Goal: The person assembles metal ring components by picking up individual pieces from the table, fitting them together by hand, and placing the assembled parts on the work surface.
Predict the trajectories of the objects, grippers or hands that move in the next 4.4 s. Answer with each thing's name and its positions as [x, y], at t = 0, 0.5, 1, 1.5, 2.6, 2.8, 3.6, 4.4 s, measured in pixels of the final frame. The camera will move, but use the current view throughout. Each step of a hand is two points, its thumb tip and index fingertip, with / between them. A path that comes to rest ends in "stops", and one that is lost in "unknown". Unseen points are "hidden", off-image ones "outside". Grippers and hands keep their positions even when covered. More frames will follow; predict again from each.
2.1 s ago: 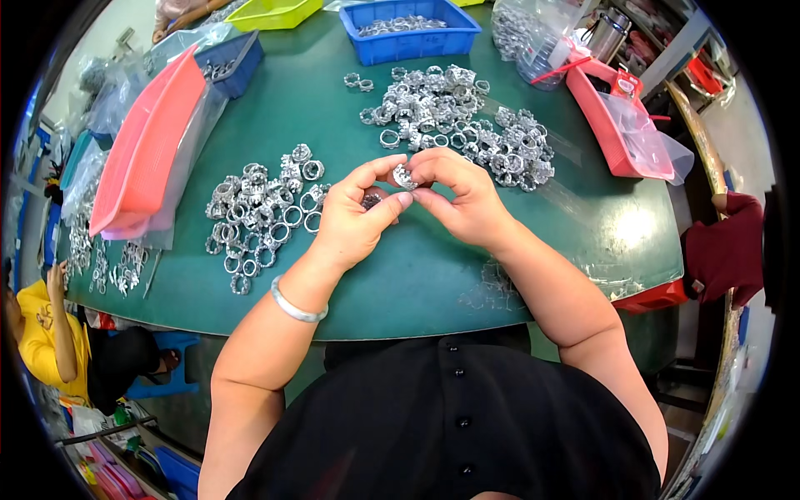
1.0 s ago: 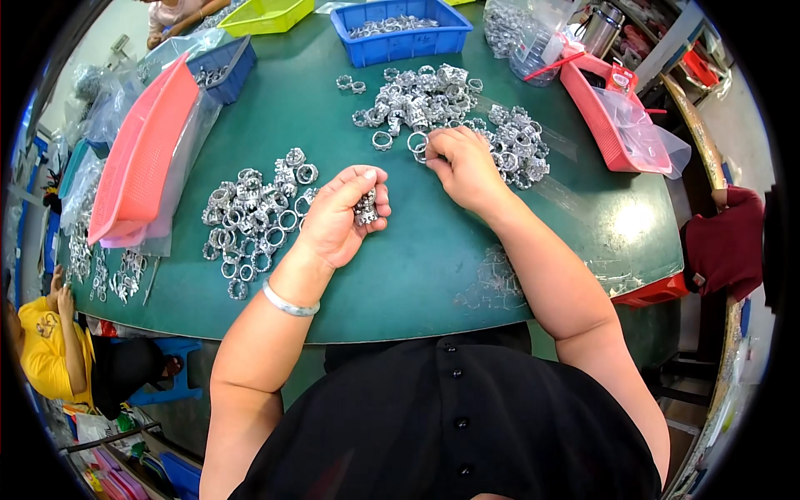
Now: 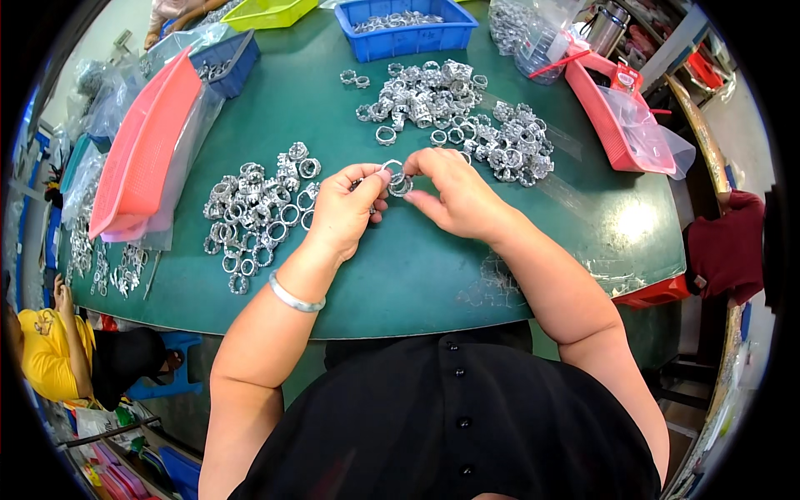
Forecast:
silver metal ring: [391, 171] [397, 175] [392, 176] [391, 170] [399, 172] [398, 172] [395, 174] [379, 158]
silver metal ring: [400, 185] [404, 189] [404, 186] [402, 182] [411, 178] [411, 178] [414, 173] [428, 178]
left hand: [385, 173]/[389, 173] [387, 174]/[394, 179] [383, 177]/[388, 185] [378, 174]/[383, 182] [390, 174]/[396, 164] [391, 174]/[394, 165] [397, 179]/[392, 168] [370, 161]/[384, 148]
right hand: [414, 198]/[413, 178] [408, 205]/[407, 156] [409, 201]/[405, 150] [407, 198]/[403, 151] [411, 188]/[402, 142] [414, 189]/[405, 146] [410, 185]/[409, 164] [424, 195]/[426, 169]

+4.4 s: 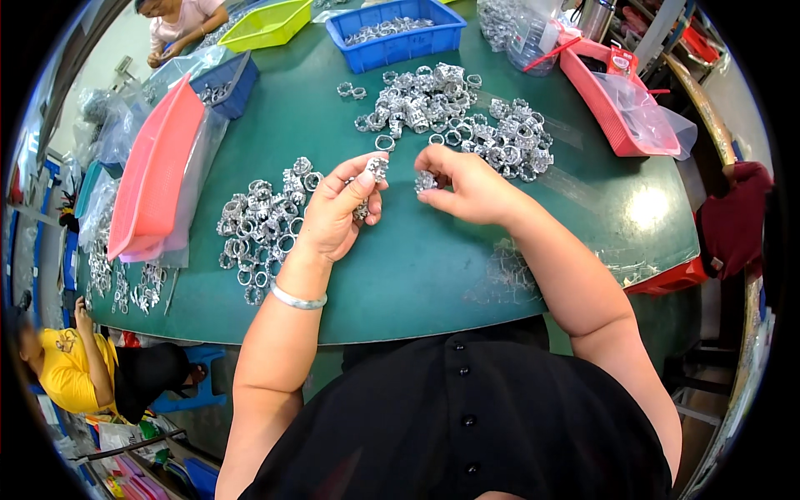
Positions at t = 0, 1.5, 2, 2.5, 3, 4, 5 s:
silver metal ring: hidden [374, 197] [374, 196] [373, 195] [377, 200] [378, 202] [350, 198]
silver metal ring: [376, 167] [399, 185] [399, 188] [400, 185] [400, 189] [401, 190] [368, 185]
left hand: [367, 171]/[381, 157] [403, 201]/[393, 177] [404, 201]/[389, 183] [400, 195]/[397, 173] [398, 198]/[404, 172] [401, 205]/[403, 169] [345, 166]/[371, 162]
right hand: [424, 199]/[424, 173] [416, 190]/[401, 172] [415, 188]/[405, 180] [414, 192]/[410, 185] [417, 192]/[413, 194] [416, 199]/[416, 197] [440, 205]/[433, 181]

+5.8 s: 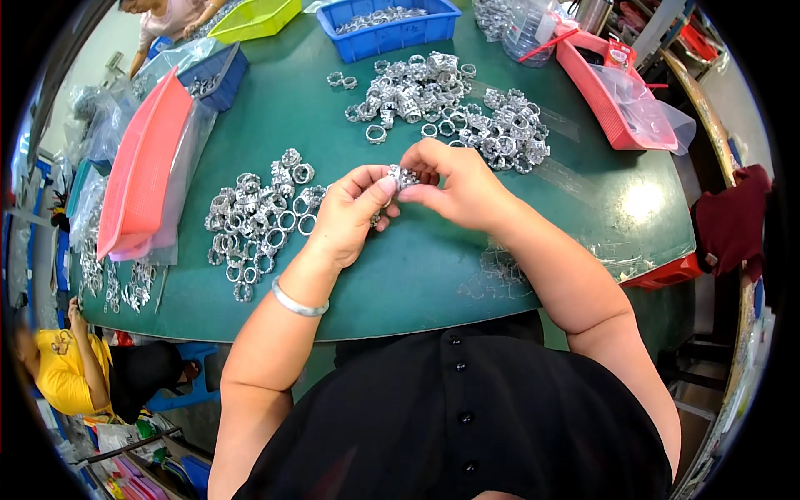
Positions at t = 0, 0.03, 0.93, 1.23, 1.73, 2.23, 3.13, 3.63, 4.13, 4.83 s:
silver metal ring: [394, 175] [391, 174] [379, 168] [385, 170] [388, 168] [387, 170] hidden hidden hidden hidden
left hand: [391, 180]/[397, 173] [388, 178]/[395, 172] [360, 164]/[391, 169] [372, 174]/[393, 162] [384, 181]/[390, 151] [391, 187]/[386, 151] [355, 193]/[352, 167] [397, 197]/[403, 165] [394, 193]/[399, 172] [391, 190]/[398, 177]
right hand: [410, 196]/[410, 169] [409, 197]/[411, 170] [412, 186]/[396, 162] [414, 186]/[396, 158] [415, 185]/[392, 152] [415, 190]/[393, 155] [414, 189]/[407, 156] [414, 191]/[403, 157] [411, 195]/[395, 163] [408, 191]/[396, 168]

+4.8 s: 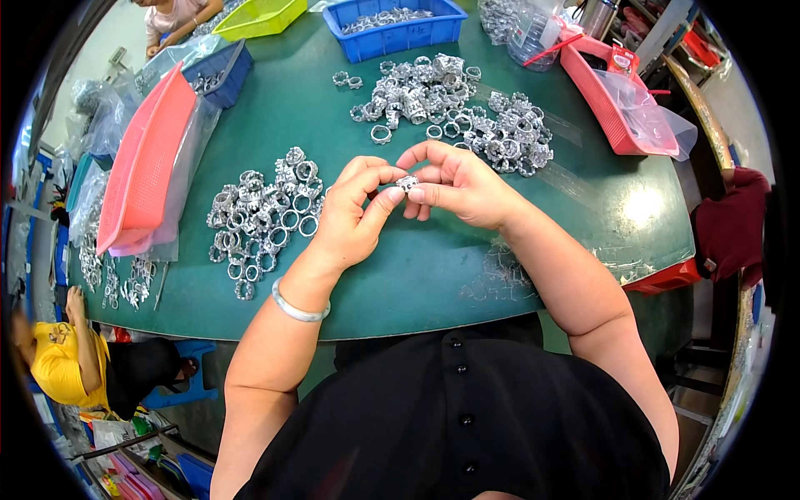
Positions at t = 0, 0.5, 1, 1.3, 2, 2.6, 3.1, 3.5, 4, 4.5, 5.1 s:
silver metal ring: [408, 184] [399, 176] [390, 178] [381, 186] [363, 204] [363, 204] [363, 204] [363, 204] hidden hidden hidden
silver metal ring: [434, 131] [434, 131] [434, 131] [434, 131] [446, 150] [407, 178] [408, 175] [406, 173] [408, 175] [408, 179] [409, 183]
left hand: [395, 191]/[402, 178] [383, 177]/[399, 178] [384, 179]/[381, 186] [368, 196]/[359, 193] [384, 193]/[377, 176] [399, 190]/[395, 171] [397, 192]/[396, 171] [395, 190]/[398, 169] [392, 187]/[403, 170] [390, 185]/[409, 167] [393, 185]/[412, 173]
right hand: [412, 191]/[400, 168] [411, 191]/[399, 168] [459, 129]/[455, 111] [448, 147]/[443, 119] [452, 155]/[435, 130] [414, 191]/[402, 138] [412, 190]/[407, 135] [411, 187]/[408, 131] [410, 191]/[406, 136] [409, 193]/[405, 141] [407, 199]/[403, 148]

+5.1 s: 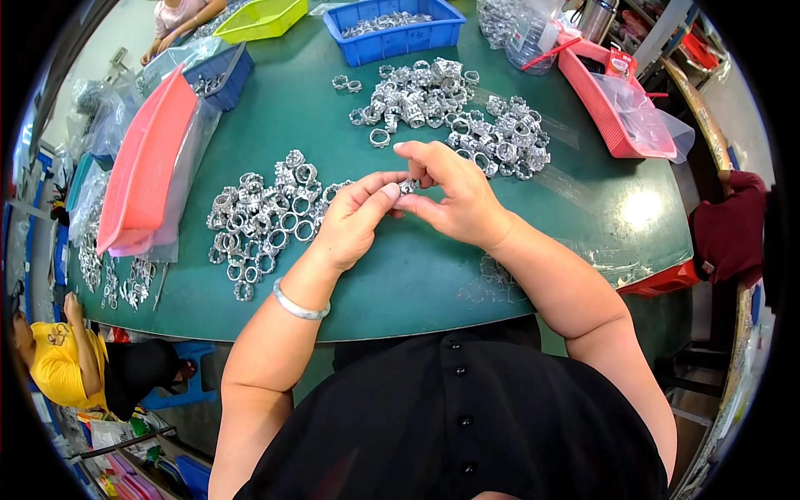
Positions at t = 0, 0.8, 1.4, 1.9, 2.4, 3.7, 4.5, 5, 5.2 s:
silver metal ring: [408, 186] [390, 178] [394, 176] [394, 177] [393, 178] [395, 183] stops
silver metal ring: hidden [461, 159] [414, 175] [416, 179] [415, 181] [423, 177] stops
left hand: [392, 188]/[411, 176] [373, 172]/[401, 175] [382, 176]/[398, 169] [380, 174]/[397, 166] [375, 172]/[398, 168] [398, 190]/[391, 175] [402, 198]/[393, 176] stops
right hand: [405, 202]/[401, 151] [467, 170]/[463, 155] [427, 181]/[421, 165] [426, 184]/[412, 161] [427, 186]/[410, 164] [415, 192]/[409, 179] [414, 192]/[410, 181] stops

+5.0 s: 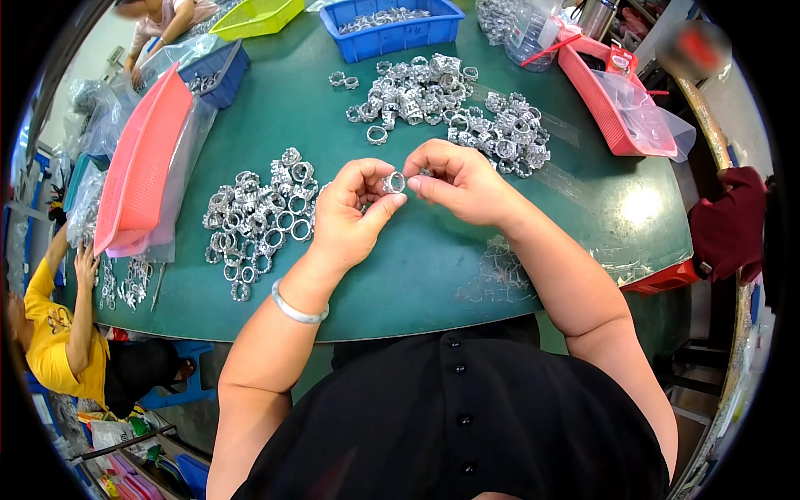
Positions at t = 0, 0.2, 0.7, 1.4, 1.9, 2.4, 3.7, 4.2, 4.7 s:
silver metal ring: [395, 182] [395, 185] [397, 190] [400, 192] [401, 193] [403, 192] [371, 164] [385, 175] [397, 188]
left hand: [400, 198]/[392, 171] [398, 200]/[392, 174] [398, 200]/[398, 180] [400, 203]/[400, 181] [400, 204]/[401, 180] [401, 203]/[399, 178] [351, 161]/[375, 163] [365, 168]/[394, 171] [386, 180]/[406, 183]
right hand: [415, 187]/[409, 180] [413, 189]/[406, 185] [411, 188]/[406, 187] [413, 190]/[410, 191] [412, 189]/[410, 192] [414, 189]/[412, 192] [419, 179]/[404, 141] [426, 173]/[405, 164] [416, 184]/[410, 184]

